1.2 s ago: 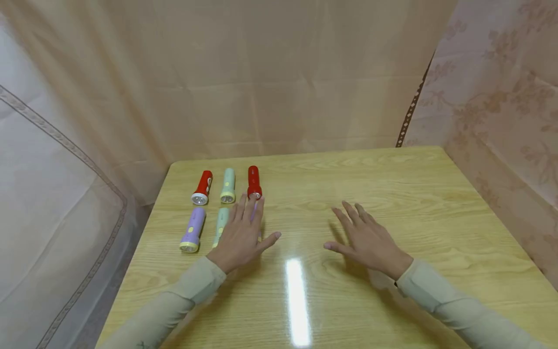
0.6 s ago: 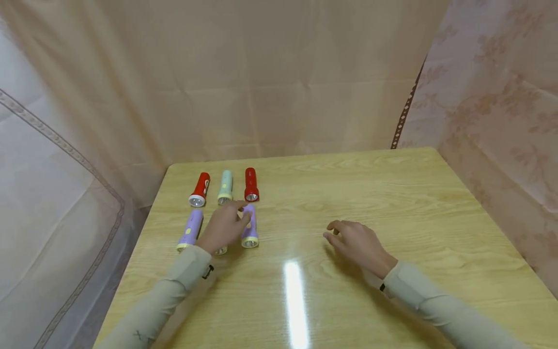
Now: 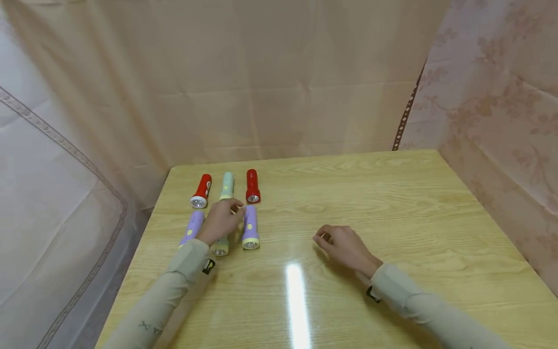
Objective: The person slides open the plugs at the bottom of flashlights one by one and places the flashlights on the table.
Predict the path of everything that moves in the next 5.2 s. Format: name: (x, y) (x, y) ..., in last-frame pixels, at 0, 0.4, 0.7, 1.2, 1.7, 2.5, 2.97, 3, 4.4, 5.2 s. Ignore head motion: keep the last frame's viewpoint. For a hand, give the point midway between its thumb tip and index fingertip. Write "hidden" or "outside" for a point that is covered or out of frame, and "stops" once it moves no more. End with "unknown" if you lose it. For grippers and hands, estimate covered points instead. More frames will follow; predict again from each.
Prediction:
right hand: (316, 239) (301, 236) (288, 237) (272, 237) (262, 234) (253, 236) (252, 234) (252, 233) (252, 235) (250, 244)

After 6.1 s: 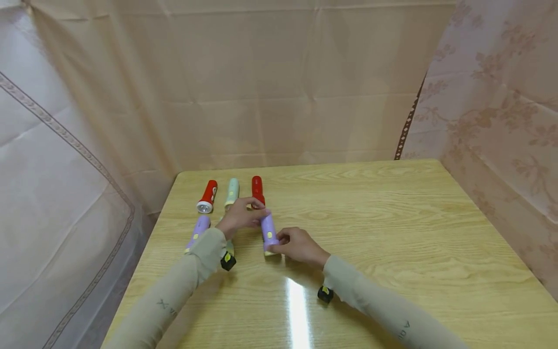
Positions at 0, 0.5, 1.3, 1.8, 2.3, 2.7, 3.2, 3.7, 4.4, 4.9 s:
purple and yellow flashlight: (269, 234) (289, 234) (312, 232) stops
left hand: (268, 211) (288, 209) (314, 210) (316, 209) (322, 210) (322, 215) (318, 224) stops
right hand: (271, 246) (290, 244) (312, 245) (314, 244) (316, 243) (316, 241) stops

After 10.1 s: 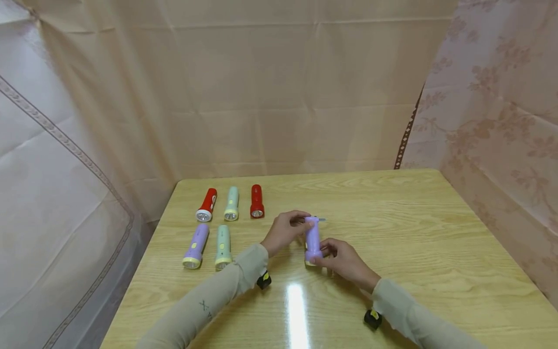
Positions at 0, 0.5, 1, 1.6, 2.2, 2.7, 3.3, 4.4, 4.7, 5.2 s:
purple and yellow flashlight: (313, 241) (316, 238) (332, 228) (350, 222) (362, 216) (369, 211) stops
left hand: (314, 220) (315, 218) (331, 209) (348, 204) (360, 199) (366, 195) (369, 194) (368, 202) (369, 206) (362, 205)
right hand: (314, 254) (318, 251) (333, 241) (352, 234) (363, 227) (370, 222) (373, 219) (374, 216) (374, 214) (379, 210)

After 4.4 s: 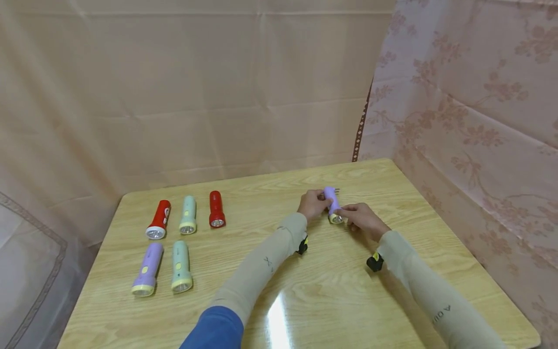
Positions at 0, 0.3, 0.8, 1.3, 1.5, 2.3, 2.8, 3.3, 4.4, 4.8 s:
left hand: (331, 198) (332, 202) (325, 202) (315, 208) (311, 211) (294, 238) (287, 252) (277, 248) (212, 226) (193, 223)
right hand: (337, 211) (337, 209) (341, 205) (347, 201) (343, 204) (321, 231) (312, 248) (305, 250) (267, 255) (256, 257)

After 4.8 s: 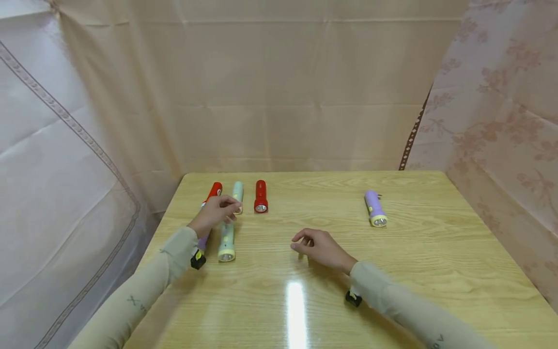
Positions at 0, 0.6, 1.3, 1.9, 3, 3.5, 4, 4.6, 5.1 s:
left hand: (240, 205) (225, 205) (220, 208) (222, 211) (225, 214) (228, 217) (224, 214) (230, 217) (229, 219)
right hand: (293, 244) (275, 247) (255, 249) (240, 250) (230, 253) (229, 260) (232, 257) (234, 247) (234, 246)

